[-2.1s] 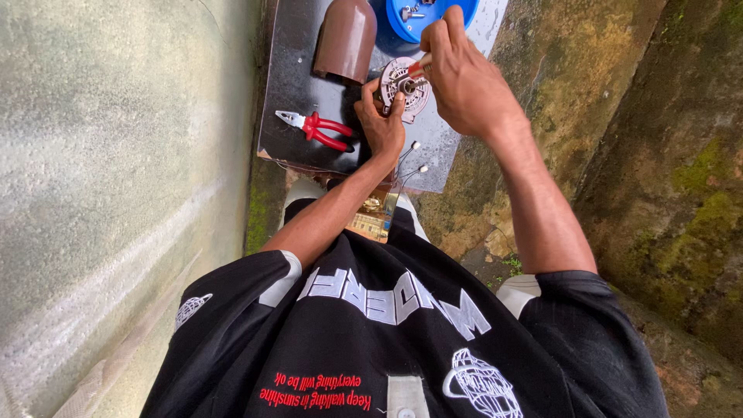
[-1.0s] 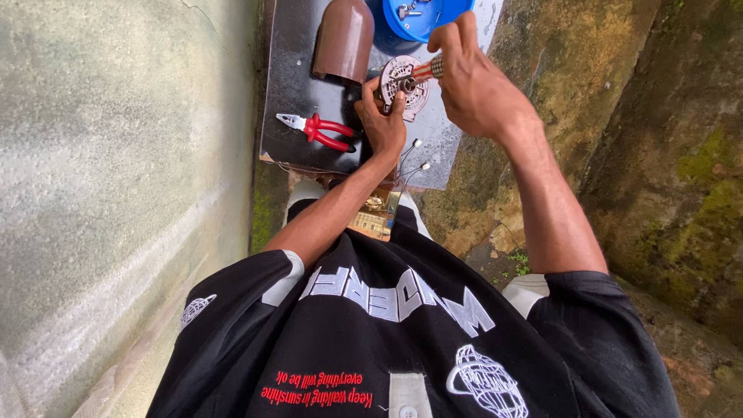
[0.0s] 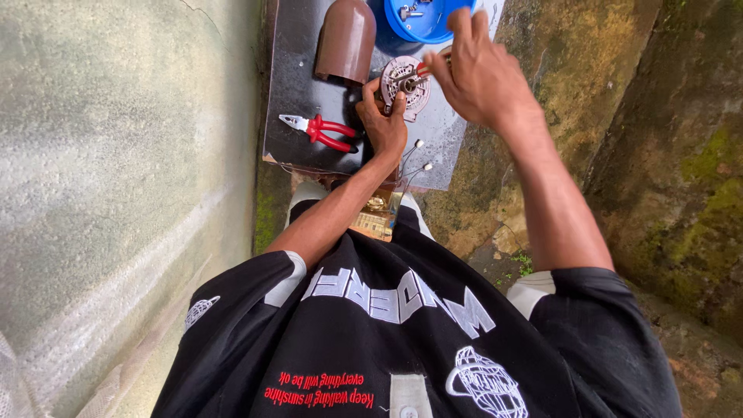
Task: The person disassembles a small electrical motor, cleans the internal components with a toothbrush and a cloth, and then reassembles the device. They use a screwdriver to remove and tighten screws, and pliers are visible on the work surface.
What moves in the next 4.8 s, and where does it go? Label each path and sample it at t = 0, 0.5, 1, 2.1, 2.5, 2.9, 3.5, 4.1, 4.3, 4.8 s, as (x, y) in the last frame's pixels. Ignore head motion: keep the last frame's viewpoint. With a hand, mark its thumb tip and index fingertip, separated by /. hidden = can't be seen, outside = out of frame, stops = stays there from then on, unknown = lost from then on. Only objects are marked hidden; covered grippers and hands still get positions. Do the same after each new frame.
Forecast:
red and white handled screwdriver: (425, 69) (423, 65) (427, 64) (424, 64) (445, 53) (506, 14) (474, 9) (453, 6) (450, 7) outside
right hand: (431, 54)/(455, 26) (454, 51)/(441, 45) (440, 47)/(465, 26) (416, 73)/(451, 66) (432, 55)/(459, 49) (495, 30)/(506, 9) (446, 1)/outside outside outside outside

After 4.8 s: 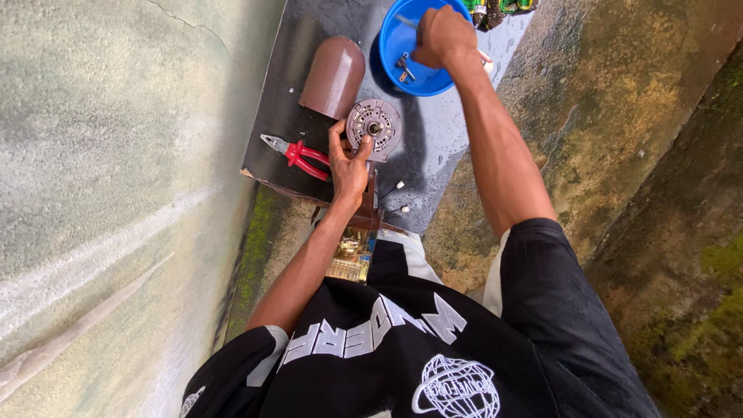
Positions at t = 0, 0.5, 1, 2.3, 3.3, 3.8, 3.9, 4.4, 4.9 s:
red and white handled screwdriver: (470, 53) (431, 119) (408, 98) (399, 99) (437, 113) (421, 119) (421, 120) (400, 111) (392, 107)
left hand: (370, 138)/(351, 122) (369, 138)/(354, 116) (367, 138)/(352, 117) (367, 136)/(349, 114) (371, 139)/(354, 119) (366, 140)/(342, 117) (364, 143)/(334, 110) (365, 143)/(365, 111) (363, 144)/(363, 111)
right hand: (424, 52)/(428, 45) (405, 107)/(406, 108) (386, 108)/(386, 105) (376, 109)/(380, 108) (443, 83)/(435, 83) (414, 126)/(438, 99) (418, 128)/(430, 112) (406, 110)/(412, 94) (396, 110)/(404, 90)

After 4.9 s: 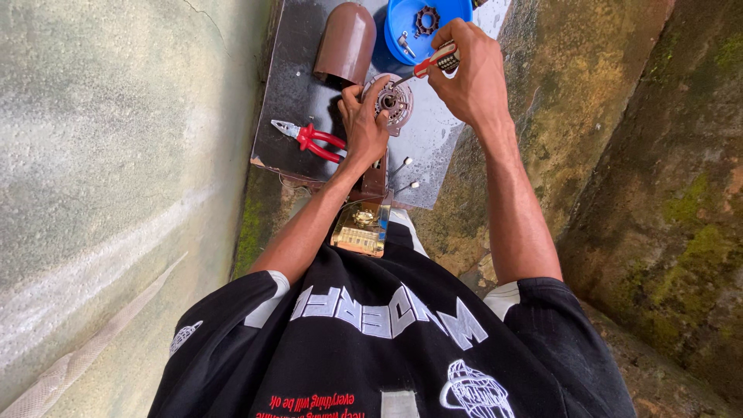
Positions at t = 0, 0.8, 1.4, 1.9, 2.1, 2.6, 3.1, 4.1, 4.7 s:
red and white handled screwdriver: (430, 64) (430, 67) (432, 74) (430, 77) (424, 78) (419, 73) (416, 71) (416, 72) (422, 78)
right hand: (432, 67)/(442, 44) (432, 70)/(442, 50) (436, 75)/(447, 58) (435, 76)/(446, 64) (425, 85)/(434, 67) (423, 56)/(448, 39) (432, 51)/(438, 29) (423, 59)/(451, 23) (427, 60)/(446, 49)

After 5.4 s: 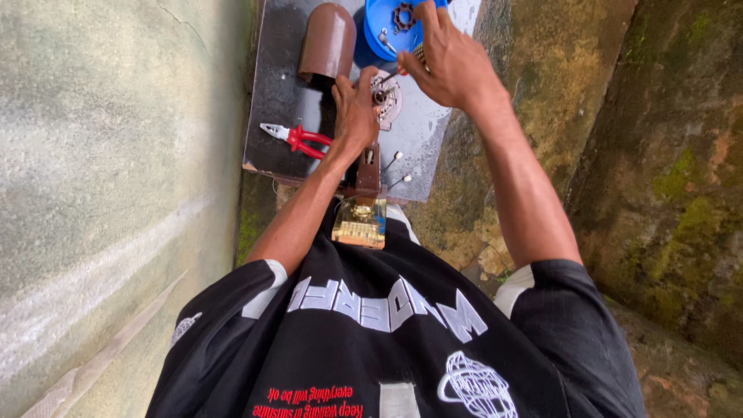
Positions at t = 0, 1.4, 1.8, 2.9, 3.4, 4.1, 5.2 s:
red and white handled screwdriver: (410, 63) (405, 63) (398, 64) (420, 118) (426, 94) (428, 115) (430, 114)
fan motor with brown and gold stand: (382, 103) (384, 103) (381, 102) (388, 103) (391, 74) (387, 69) (382, 72)
left hand: (374, 110)/(374, 70) (373, 111)/(362, 70) (374, 109)/(359, 68) (390, 105)/(373, 77) (391, 76)/(373, 47) (385, 71)/(361, 46) (379, 97)/(371, 79)
right hand: (399, 54)/(420, 8) (404, 67)/(418, 33) (391, 53)/(419, 33) (404, 101)/(407, 96) (410, 71)/(412, 70) (412, 96)/(412, 83) (417, 90)/(413, 87)

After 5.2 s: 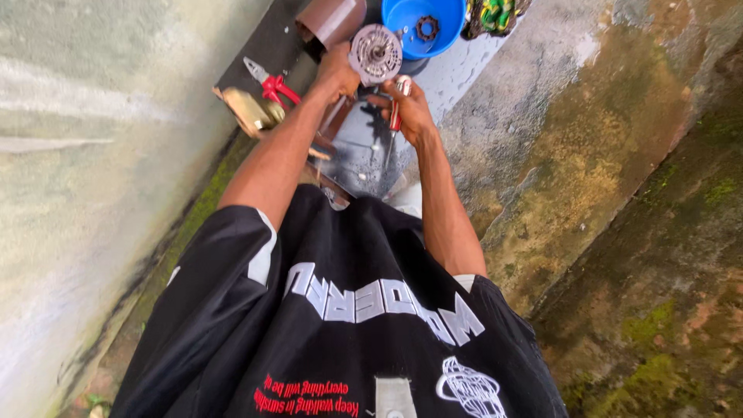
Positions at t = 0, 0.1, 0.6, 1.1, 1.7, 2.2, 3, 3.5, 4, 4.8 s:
red and white handled screwdriver: (396, 113) (408, 107) (438, 53) (428, 77) (440, 92) (444, 71) (452, 73) (463, 57) (459, 62) (477, 34)
fan motor with brown and gold stand: (371, 60) (372, 50) (357, 32) (350, 26) (349, 45) (353, 51) stops
brown plastic motor cover: (331, 19) (331, 19) (331, 19) (331, 19) (331, 19) (299, 14) outside outside outside outside
blue plastic bowl: (424, 21) (424, 21) outside outside outside outside (419, 5) stops
left hand: (357, 79)/(358, 60) (355, 58)/(356, 45) (345, 51)/(338, 28) (337, 52)/(325, 22) (329, 57)/(316, 36) (325, 21)/(299, 5) outside outside outside outside
right hand: (390, 82)/(390, 81) (403, 74)/(402, 75) (437, 8)/(432, 20) (424, 53)/(418, 50) (437, 49)/(441, 58) (445, 25)/(443, 31) (438, 29)/(432, 42) (446, 22)/(445, 28) (445, 25)/(447, 30) outside

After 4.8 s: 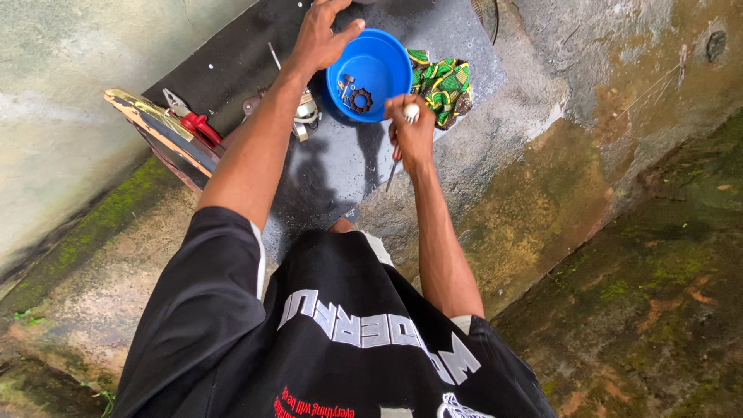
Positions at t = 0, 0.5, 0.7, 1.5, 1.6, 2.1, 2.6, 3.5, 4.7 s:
red and white handled screwdriver: (401, 144) (428, 26) outside (348, 98) (333, 116) (263, 180) (262, 216) (291, 240) (360, 160)
brown plastic motor cover: (361, 2) outside outside (350, 9) (350, 9) hidden hidden hidden hidden
left hand: (359, 25)/(348, 2) (350, 33)/(354, 18) (330, 38)/(320, 17) (352, 132)/(320, 72) (342, 140)/(327, 87) (285, 182)/(272, 192) (283, 219)/(273, 226) (308, 240)/(302, 248) (379, 165)/(378, 167)
right hand: (390, 103)/(390, 107) outside outside (330, 53)/(332, 69) (317, 75)/(316, 86) (303, 202)/(317, 175) (278, 282)/(278, 252) (382, 204)/(419, 191) (367, 206)/(377, 173)

